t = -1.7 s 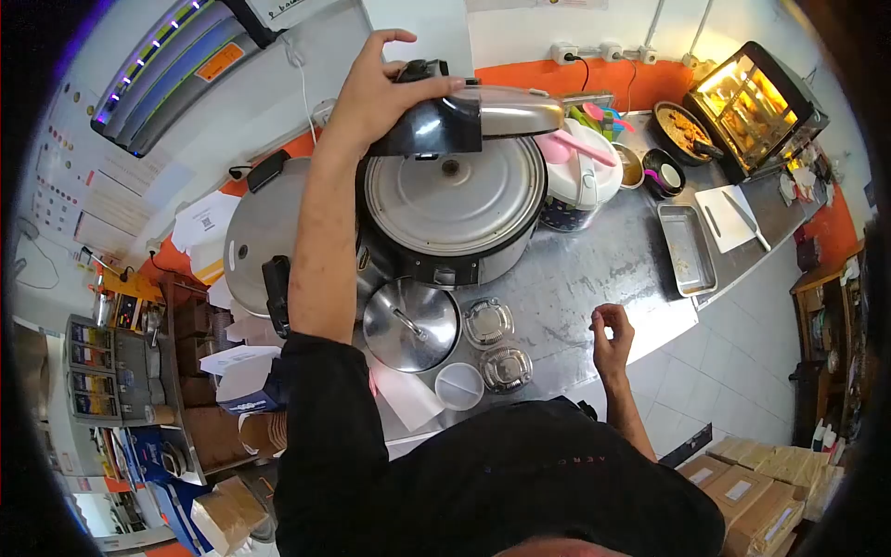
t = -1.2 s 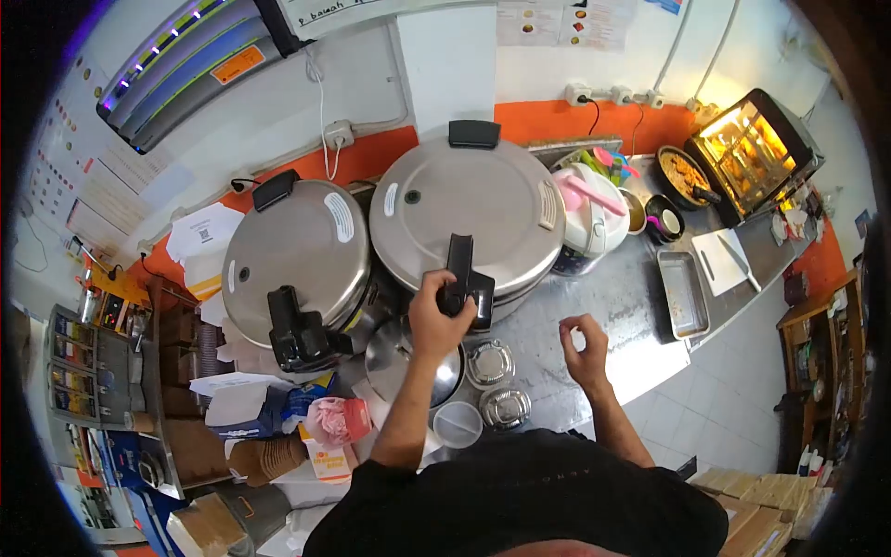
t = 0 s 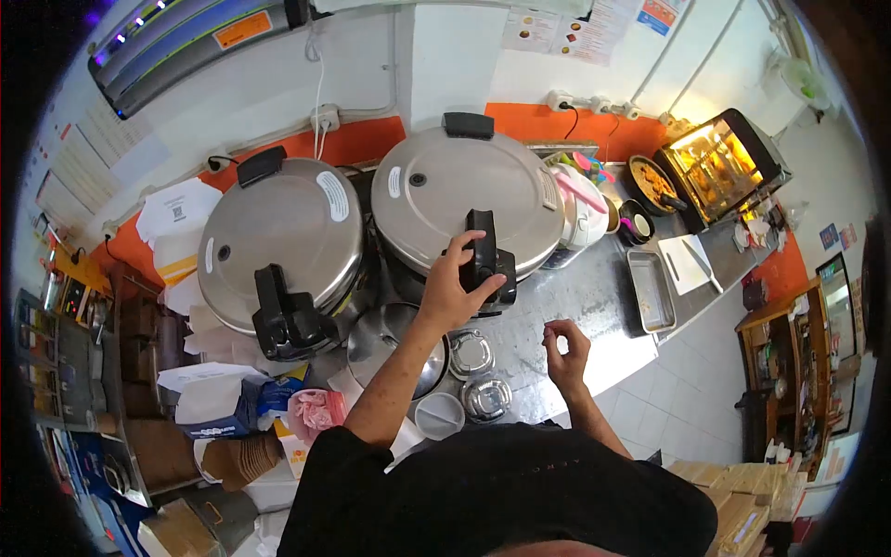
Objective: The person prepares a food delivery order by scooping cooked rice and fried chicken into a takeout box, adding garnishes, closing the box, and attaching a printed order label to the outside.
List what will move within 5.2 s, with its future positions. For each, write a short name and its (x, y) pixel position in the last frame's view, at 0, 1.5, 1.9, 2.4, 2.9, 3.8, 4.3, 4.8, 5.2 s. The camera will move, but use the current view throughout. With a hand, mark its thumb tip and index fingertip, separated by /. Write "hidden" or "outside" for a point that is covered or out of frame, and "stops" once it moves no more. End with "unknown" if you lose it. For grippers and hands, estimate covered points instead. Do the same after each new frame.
hinged rice cooker lid with black handle: (466, 198) (496, 102) (500, 96) (494, 98) (500, 95) hidden hidden hidden (497, 282)
round aluminium inner lid: hidden (467, 209) (467, 208) (466, 209) (468, 202) hidden hidden (567, 340) (567, 340)
left hand: (497, 275)/(485, 243) (550, 43)/(499, 1) (554, 30)/outside stops
right hand: (546, 329)/(547, 327) (481, 201)/(481, 201) (481, 199)/(482, 196) (474, 208)/(479, 199) (475, 192)/(476, 185) unknown

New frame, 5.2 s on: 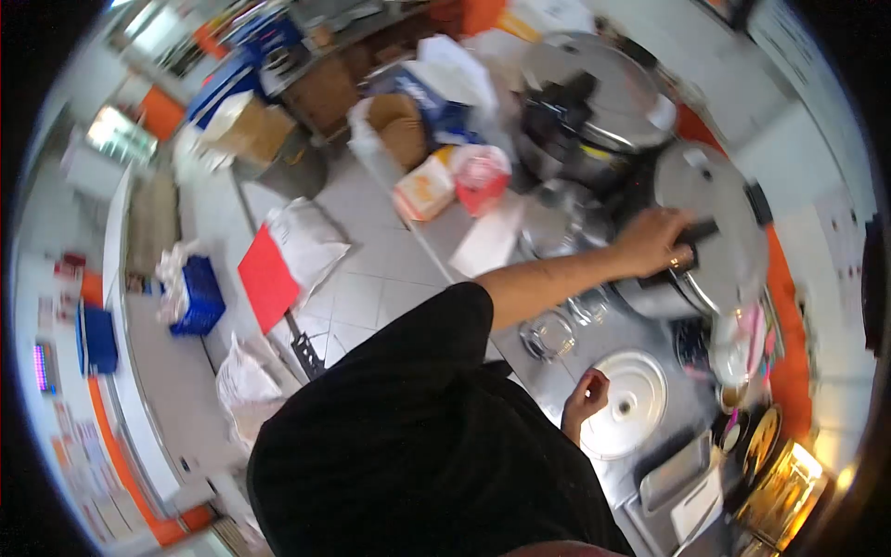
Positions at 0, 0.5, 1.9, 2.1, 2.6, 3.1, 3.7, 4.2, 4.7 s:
large blue cooler lid: (223, 86) (223, 86) (208, 84) (214, 86) (205, 77) (198, 87) (186, 81) (182, 76) (188, 82)
white paper-wrapped rice portion: hidden hidden hidden hidden hidden (212, 66) (224, 85) outside (224, 113)
left hand: (686, 261)/(691, 217) (291, 273)/(292, 257) (197, 108)/(191, 116) (189, 110)/(190, 121) (182, 121)/(183, 123) (178, 113)/(173, 116) (211, 86)/(191, 88) (198, 68)/(188, 70) (220, 153)/(212, 162)
right hand: (591, 373)/(590, 373) (349, 271)/(353, 269) (238, 60)/(248, 61) (241, 61)/(250, 61) (235, 46)/(241, 49) (215, 62)/(218, 64) (229, 90)/(224, 91) outside (220, 109)/(220, 117)

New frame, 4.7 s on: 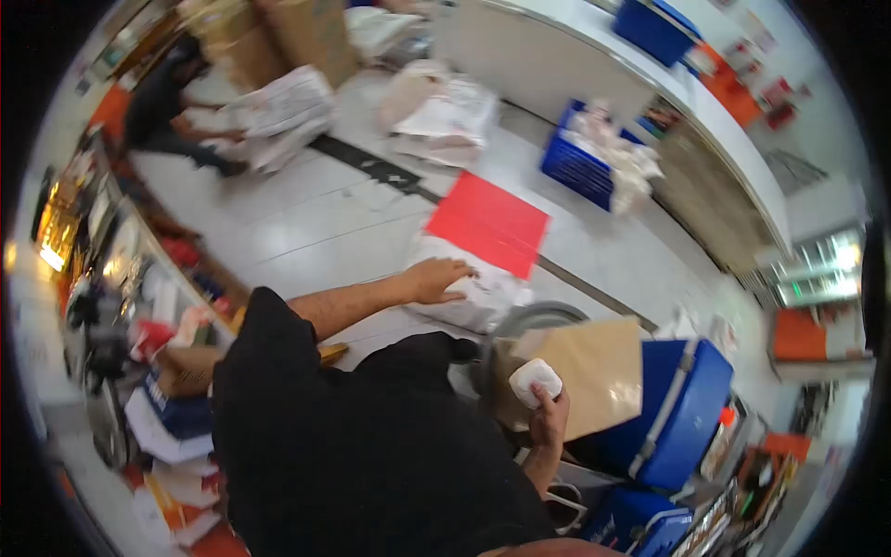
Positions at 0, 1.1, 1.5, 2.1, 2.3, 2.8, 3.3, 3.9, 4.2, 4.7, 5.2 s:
white paper-wrapped rice portion: (535, 382) (286, 144) (265, 123) (176, 118) (160, 118) (132, 120) (124, 114) (117, 109) (119, 119) (95, 136) (90, 161)
left hand: (462, 297)/(474, 276) (166, 162)/(166, 161) (159, 155)/(158, 161) (128, 138)/(128, 143) (127, 128)/(129, 131) (106, 138)/(105, 140) (98, 133)/(98, 135) (92, 156)/(87, 162) (94, 159)/(89, 166) (88, 156)/(85, 160) (89, 168)/(86, 173)
right hand: (539, 386)/(545, 371) (338, 163)/(347, 166) (253, 127)/(261, 126) (205, 124)/(207, 122) (193, 117)/(199, 114) (130, 121)/(133, 118) (154, 97)/(157, 93) (114, 110)/(117, 107) (115, 120)/(118, 118) (94, 133)/(92, 137) (89, 160)/(88, 162)

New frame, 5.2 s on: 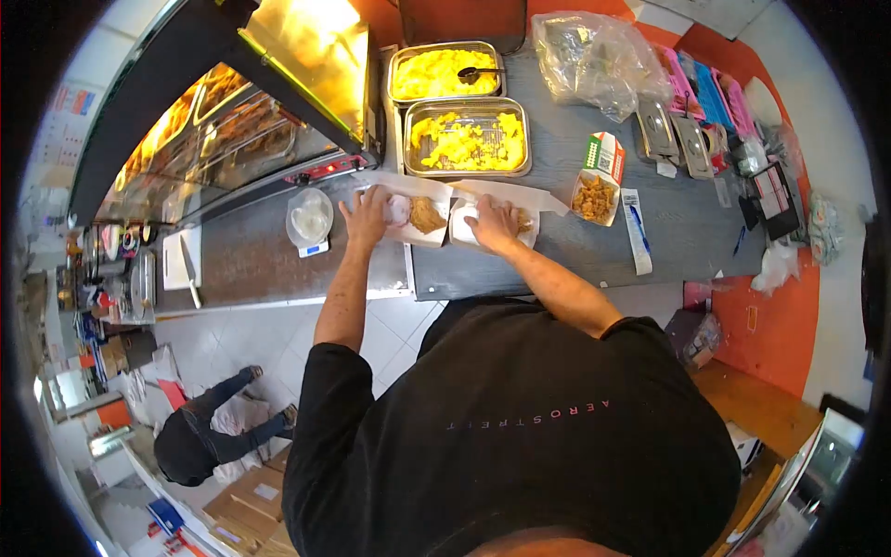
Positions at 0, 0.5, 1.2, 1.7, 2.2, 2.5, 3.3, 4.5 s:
white paper-wrapped rice portion: (466, 220) (494, 228) stops
wrapped rice portion with pink print: (397, 210) (423, 232) stops
takeout box with rounded fried chicken piece: (415, 217) (436, 233) (438, 223) stops
takeout box with fried chicken drumstick: (497, 223) (516, 228) stops
clear packet of green sambal: hidden hidden hidden hidden (558, 119) (456, 237) (416, 251) (400, 226)
clear packet of green sambal: hidden hidden hidden hidden (584, 131) (498, 252) (491, 240) (491, 240)
left hand: (379, 221)/(383, 198) (390, 236)/(391, 226) (298, 139)/(281, 133) (348, 154)/(333, 150) (522, 136)/(523, 124) (446, 207)/(452, 211) (411, 230)/(394, 225) (401, 140)/(387, 137)
right hand: (473, 222)/(484, 208) (552, 252)/(554, 242) (606, 61)/(608, 59) (590, 48)/(592, 48) (601, 111)/(593, 106) (497, 226)/(489, 227) (508, 198)/(514, 191) (464, 72)/(475, 69)

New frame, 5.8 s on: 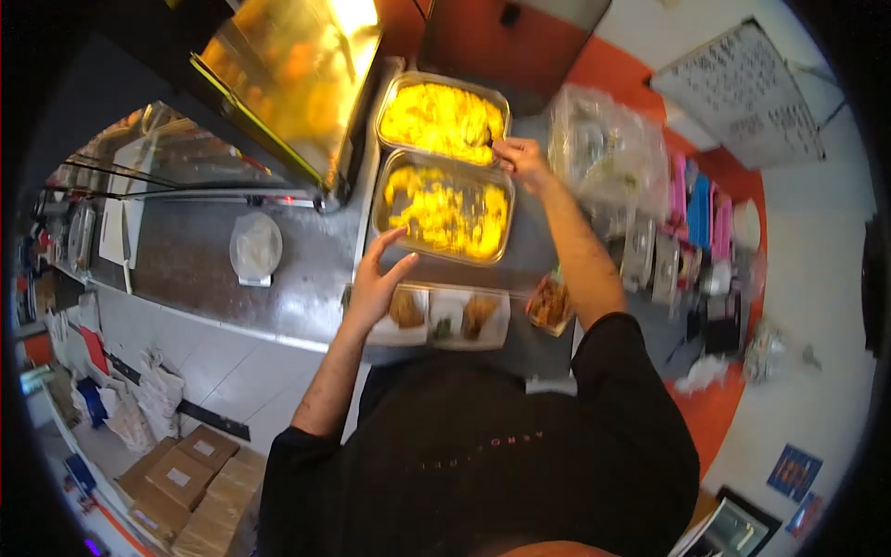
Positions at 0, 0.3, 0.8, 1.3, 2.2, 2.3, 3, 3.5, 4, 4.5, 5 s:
black serving spoon: (489, 139) (515, 305) (487, 309) (482, 101) (474, 123) (484, 128) (395, 322) (401, 325) (402, 320) (484, 227) (480, 206)
left hand: (406, 250)/(397, 227) (408, 284)/(402, 265) (412, 253)/(408, 235) (411, 226)/(434, 214) (385, 230)/(392, 216) (339, 260)/(336, 239) (291, 324)/(296, 312) (283, 312)/(298, 298) (289, 305)/(305, 292) (278, 302)/(292, 286) (353, 295)/(343, 274)
right hand: (496, 147)/(492, 150) (531, 309)/(520, 312) (497, 333)/(494, 319) (485, 110)/(484, 107) (474, 125)/(472, 125) (481, 124)/(478, 125) (414, 338)/(408, 329) (420, 343)/(415, 335) (418, 334)/(416, 327) (497, 236)/(498, 233) (696, 180)/(693, 180)

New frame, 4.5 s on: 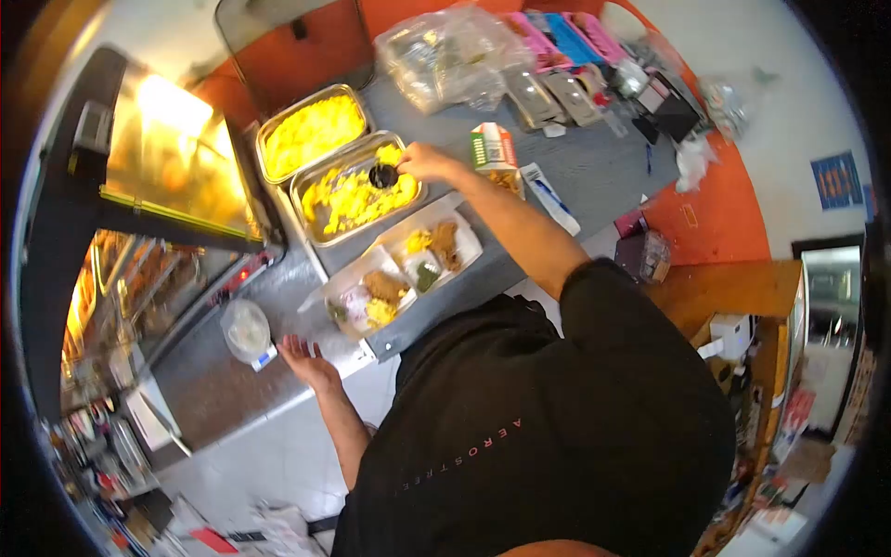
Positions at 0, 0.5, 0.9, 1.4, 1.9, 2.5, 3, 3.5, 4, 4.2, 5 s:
red-orange sauce packet: hidden hidden hidden hidden (522, 6) (455, 239) (451, 242) (447, 246) stops
red-orange sauce packet: hidden hidden hidden hidden (526, 3) (423, 283) (392, 252) (452, 246) (384, 264) (375, 288) (375, 288)
red-orange sauce packet: hidden hidden hidden hidden outside (434, 284) (382, 309) (438, 298) (389, 402) (409, 353) hidden
left hand: (276, 348)/(285, 334) (305, 283)/(294, 279) (405, 205)/(388, 210) (449, 170)/(431, 177) (476, 144)/(460, 140) (422, 290)/(432, 284) (383, 333)/(394, 328) (416, 290)/(426, 285) (369, 414)/(377, 398) (386, 373)/(406, 360) (404, 306)/(406, 299)
right hand: (398, 172)/(400, 171) (526, 13)/(526, 16) (507, 24)/(511, 22) (509, 28)/(509, 25) outside (472, 231)/(462, 219) (413, 259)/(396, 262) (431, 239)/(431, 257) (369, 250)/(379, 247) (388, 276)/(376, 259) (484, 119)/(464, 112)

